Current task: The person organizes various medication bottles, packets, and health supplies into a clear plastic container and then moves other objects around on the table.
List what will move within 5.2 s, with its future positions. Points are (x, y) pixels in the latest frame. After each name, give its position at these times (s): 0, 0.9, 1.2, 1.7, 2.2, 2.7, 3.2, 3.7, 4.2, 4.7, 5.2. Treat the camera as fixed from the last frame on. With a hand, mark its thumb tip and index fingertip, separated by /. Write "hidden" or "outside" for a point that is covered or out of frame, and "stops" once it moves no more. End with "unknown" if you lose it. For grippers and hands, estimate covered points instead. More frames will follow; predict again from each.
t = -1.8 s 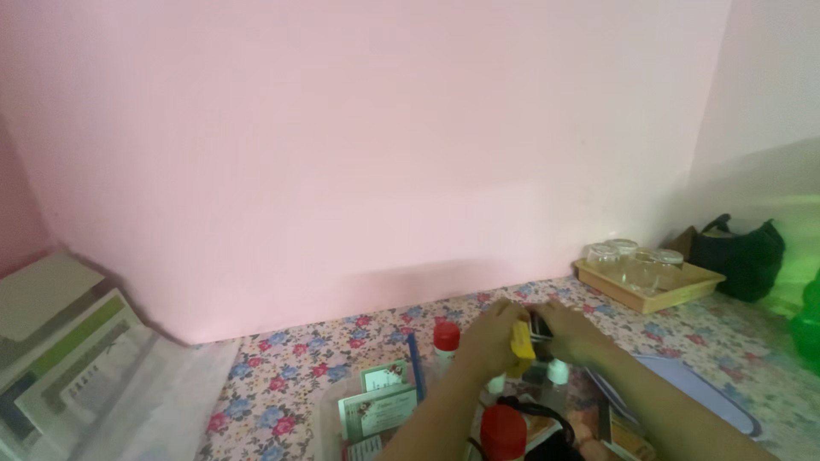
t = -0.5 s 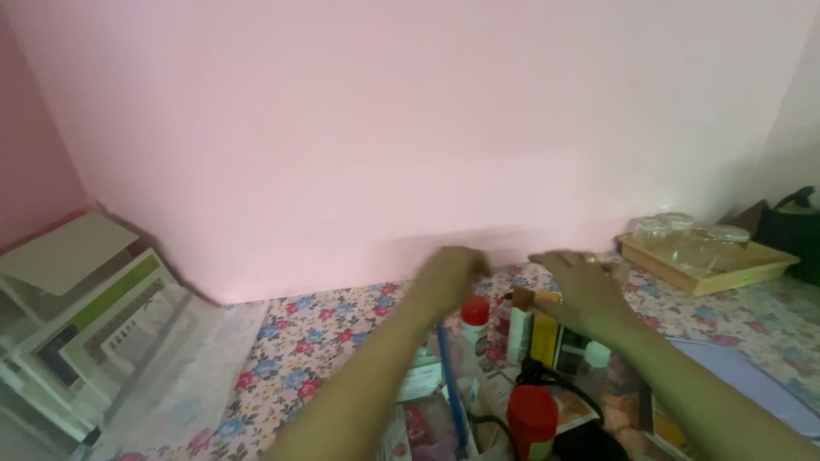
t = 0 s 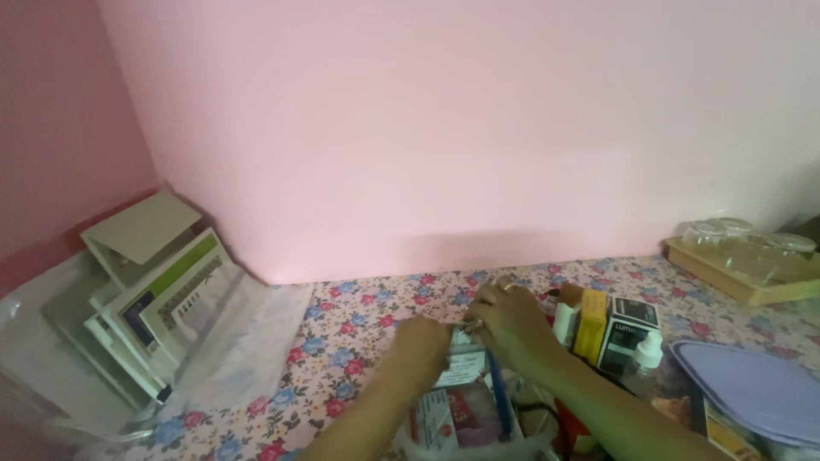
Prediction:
long flat blue case: (500, 394) (500, 394) (500, 394) (501, 389) (548, 274) (570, 329) (591, 383) stops
white and red medicine packet: (434, 420) (434, 420) (434, 420) (434, 420) (434, 420) (434, 420) (450, 437) (458, 404) (563, 344) (566, 356) (566, 356)
pink and purple pouch: (471, 410) (471, 410) (471, 410) (471, 410) (471, 410) (471, 410) (471, 410) (471, 410) (492, 419) (470, 410) (540, 326)
left hand: (439, 351)/(439, 344) (434, 367)/(436, 352) (427, 360)/(430, 343) (443, 356)/(444, 328) (450, 368)/(446, 317) (451, 346)/(460, 312) (443, 441)/(450, 413) (451, 368)/(453, 364) (462, 426)/(477, 406) (461, 407)/(455, 396) (521, 338)/(514, 323)
right hand: (476, 329)/(469, 317) (457, 322)/(450, 321) (441, 336)/(423, 317) (487, 346)/(479, 302) (550, 242)/(545, 216) (529, 331)/(523, 321) (476, 441)/(465, 407) (457, 367)/(454, 337) (580, 342)/(574, 295) (491, 429)/(479, 399) (547, 348)/(525, 301)

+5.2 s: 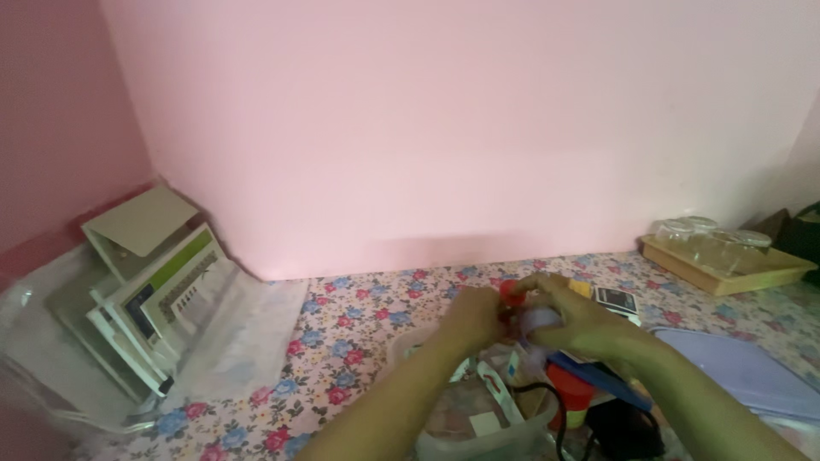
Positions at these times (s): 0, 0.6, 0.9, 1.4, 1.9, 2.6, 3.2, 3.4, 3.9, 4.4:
pink and purple pouch: (532, 318) (561, 340) (561, 340) (561, 340) hidden hidden hidden hidden hidden hidden
teal printed packet: hidden hidden hidden (459, 415) (476, 349) (550, 333) (553, 347) (553, 347) hidden hidden
slim white tube: (500, 391) (500, 391) (500, 391) (500, 391) (500, 391) (500, 391) (486, 378) (488, 375) (499, 386) hidden
left hand: (512, 331)/(505, 317) (452, 398)/(443, 396) (438, 427)/(437, 424) (446, 379)/(446, 379) (438, 342)/(446, 344) (466, 432)/(479, 421) (476, 431)/(491, 424) (474, 422)/(487, 420) (543, 318)/(545, 307) (483, 381)/(491, 382)
right hand: (537, 339)/(517, 296) (504, 385)/(490, 377) (479, 433)/(452, 428) (471, 419)/(454, 415) (491, 361)/(475, 335) (570, 338)/(550, 312) (504, 374)/(484, 358) (505, 370)/(486, 358) (529, 330)/(528, 304) (539, 343)/(533, 314)

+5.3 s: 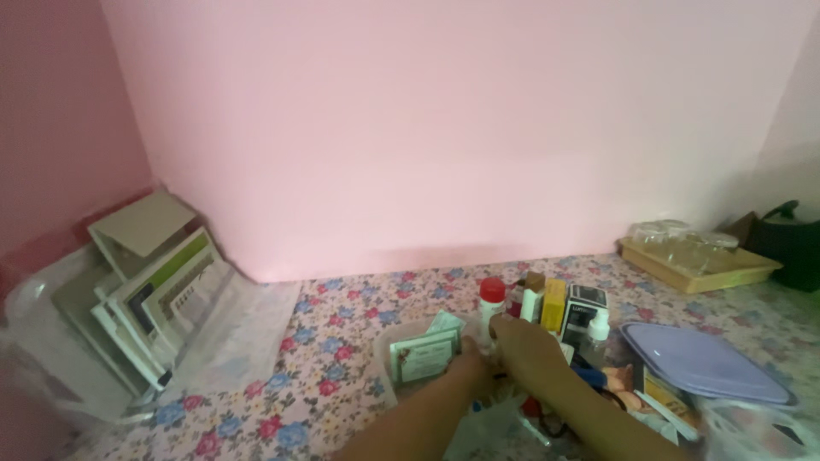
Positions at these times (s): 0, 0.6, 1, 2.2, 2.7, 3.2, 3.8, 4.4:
clear plastic container: (446, 391) (446, 391) (446, 391) (446, 391) (446, 391) (467, 373) (442, 370) (442, 370)
slim white tube: hidden (532, 317) (551, 295) hidden hidden hidden hidden hidden
blue and white packet: hidden hidden hidden (509, 331) (552, 344) (558, 339) hidden hidden
bunch of pale green sachets: (425, 351) (425, 351) (425, 351) (425, 351) (461, 353) (474, 336) (536, 293) (524, 303)
left hand: (503, 388)/(487, 352) (548, 358)/(523, 324) (584, 327)/(566, 298) (503, 336)/(502, 323) (440, 343)/(444, 326) (440, 340)/(445, 316) (520, 282)/(508, 258) (394, 330)/(367, 308)
right hand: (498, 342)/(498, 336) (524, 320)/(522, 304) (598, 319)/(597, 309) (516, 358)/(520, 325) (548, 353)/(561, 307) (526, 362)/(509, 354) (543, 330)/(567, 298) (538, 311)/(544, 267)

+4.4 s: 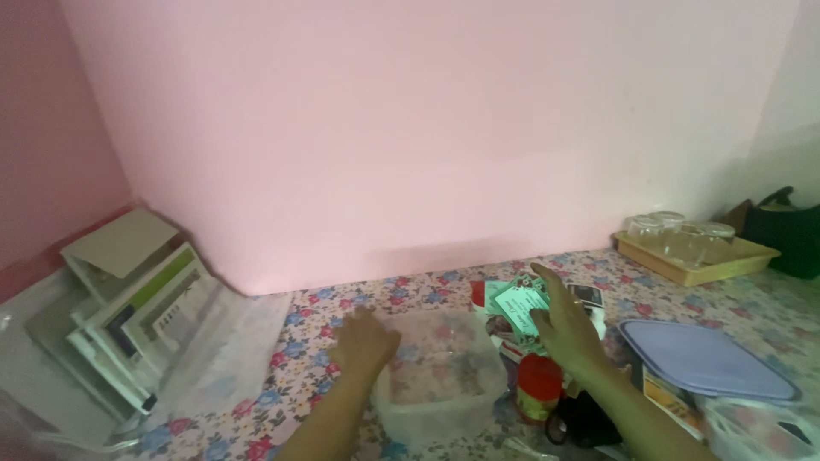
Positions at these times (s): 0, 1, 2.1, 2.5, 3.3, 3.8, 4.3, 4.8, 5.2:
clear plastic container: (438, 378) (432, 359) (423, 326) (467, 346) (521, 349) (617, 394) outside outside outside
folded white paper: hidden (467, 362) (469, 369) hidden hidden (454, 400) stops
left hand: (389, 338)/(361, 316) (380, 344)/(356, 316) (364, 343)/(343, 320) (398, 338)/(385, 312) (446, 345)/(435, 305) (551, 382)/(523, 327) outside/(716, 395) outside outside
right hand: (532, 315)/(537, 270) (482, 339)/(472, 305) (527, 297)/(514, 283) (542, 310)/(529, 307) (509, 400)/(486, 342) (699, 419)/(663, 381) outside/(784, 439) outside outside

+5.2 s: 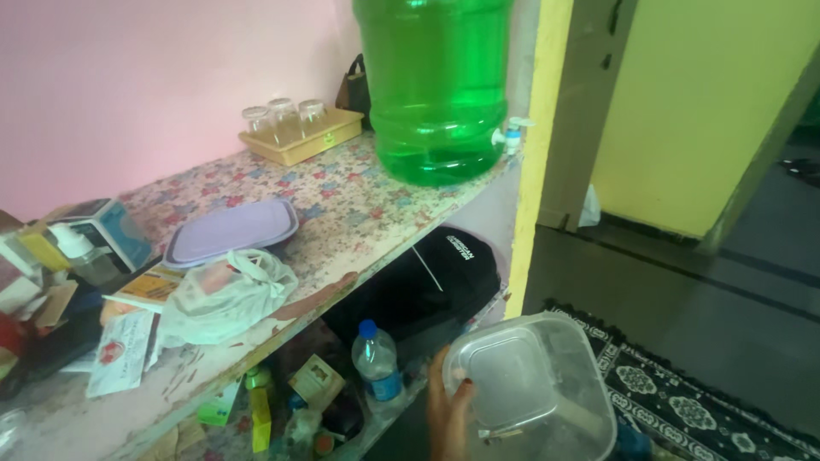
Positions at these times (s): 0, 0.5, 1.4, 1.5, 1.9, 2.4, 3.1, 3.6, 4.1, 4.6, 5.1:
clear plastic container: (528, 391) (554, 380) (548, 415) (542, 415) (525, 419) (547, 415) (558, 420) (559, 414) (515, 394) (586, 385) (559, 372)
dark blue patterned cloth: (630, 438) (671, 358) (550, 363) (534, 391) (498, 428) (522, 383) (514, 422) (580, 351) (627, 343) (600, 380) (593, 366)
left hand: (470, 375)/(446, 347) (503, 366)/(481, 338) (480, 387)/(456, 344) (493, 396)/(464, 352) (461, 402)/(432, 364) (472, 391)/(459, 353) (478, 393)/(465, 357) (480, 383)/(463, 349) (437, 377)/(438, 363) (469, 349)/(476, 321) (450, 349)/(458, 321)
right hand: (620, 409)/(612, 400) (741, 366)/(737, 352) (559, 395)/(533, 365) (542, 420)/(529, 365) outside/(480, 418) (538, 435)/(511, 432) (531, 456)/(496, 437) (594, 381)/(566, 357) (649, 352)/(632, 329) (579, 365)/(567, 355) (553, 367)/(536, 364)

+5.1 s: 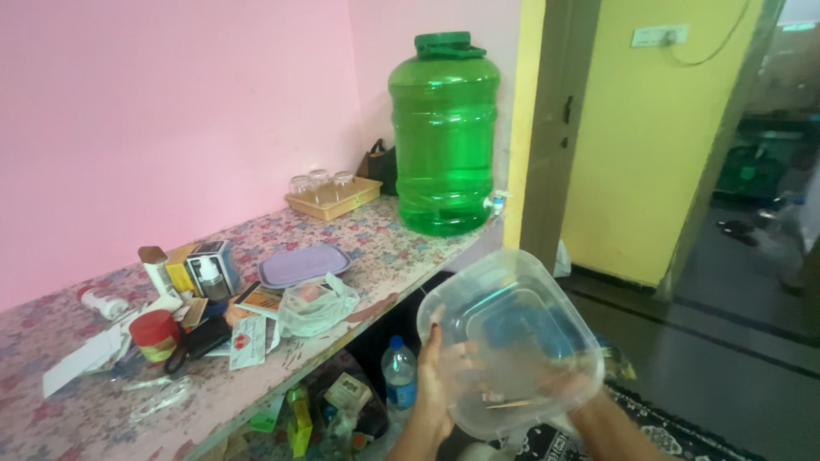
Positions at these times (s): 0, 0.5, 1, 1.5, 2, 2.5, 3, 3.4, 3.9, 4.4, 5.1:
clear plastic container: (510, 343) (519, 352) (510, 358) (529, 374) (529, 402) (542, 392) (536, 389) (544, 394) (536, 389) (520, 387) (418, 309)
dark blue patterned cloth: (538, 343) (533, 349) (592, 352) (502, 394) (526, 438) (531, 432) (536, 426) (535, 362) (509, 374) (511, 348) (516, 300)
left hand: (431, 326)/(438, 313) (441, 325)/(463, 336) (449, 341)/(439, 328) (482, 368)/(461, 338) (518, 415)/(501, 370) (526, 409)/(507, 359) (531, 410)/(517, 355) (516, 383)/(496, 346) (502, 372)/(477, 340) (478, 372)/(457, 348) (367, 315)/(339, 312)
right hand: (511, 347)/(499, 347) (559, 381)/(544, 380) (590, 322)/(583, 321) (495, 434)/(480, 408) (532, 456)/(525, 451) outside/(507, 442) (542, 458)/(529, 433) (537, 401)/(528, 377) (509, 381)/(511, 356) (487, 435)/(478, 430) (518, 316)/(543, 288)

